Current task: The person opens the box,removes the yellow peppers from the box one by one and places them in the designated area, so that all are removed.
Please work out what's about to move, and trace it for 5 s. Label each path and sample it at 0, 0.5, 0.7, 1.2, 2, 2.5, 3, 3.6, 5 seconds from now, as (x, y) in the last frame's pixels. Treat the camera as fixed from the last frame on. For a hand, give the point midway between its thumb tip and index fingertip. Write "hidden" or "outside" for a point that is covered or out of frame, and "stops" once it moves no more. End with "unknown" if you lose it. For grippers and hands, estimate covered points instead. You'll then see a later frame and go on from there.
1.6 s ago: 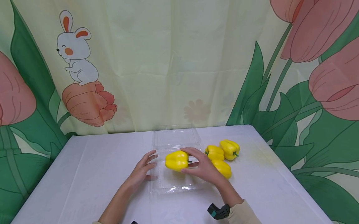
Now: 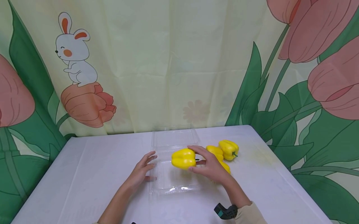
yellow bell pepper: (183, 159) (188, 158) (191, 158) (195, 156) (201, 157) (203, 156) (207, 156) (211, 155) (222, 156)
right hand: (189, 158) (195, 157) (197, 157) (202, 155) (207, 155) (210, 155) (213, 154) (218, 154) (230, 154)

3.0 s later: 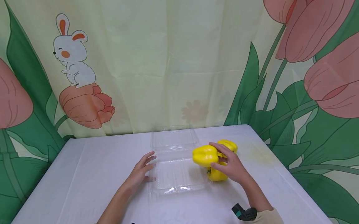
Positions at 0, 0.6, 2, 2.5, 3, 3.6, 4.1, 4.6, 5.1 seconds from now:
yellow bell pepper: (205, 156) (209, 155) (221, 156) (225, 155) (229, 156) (232, 157) (235, 158) (237, 160) (237, 163)
right hand: (212, 154) (216, 153) (228, 153) (232, 153) (236, 154) (240, 155) (243, 155) (244, 156) (244, 159)

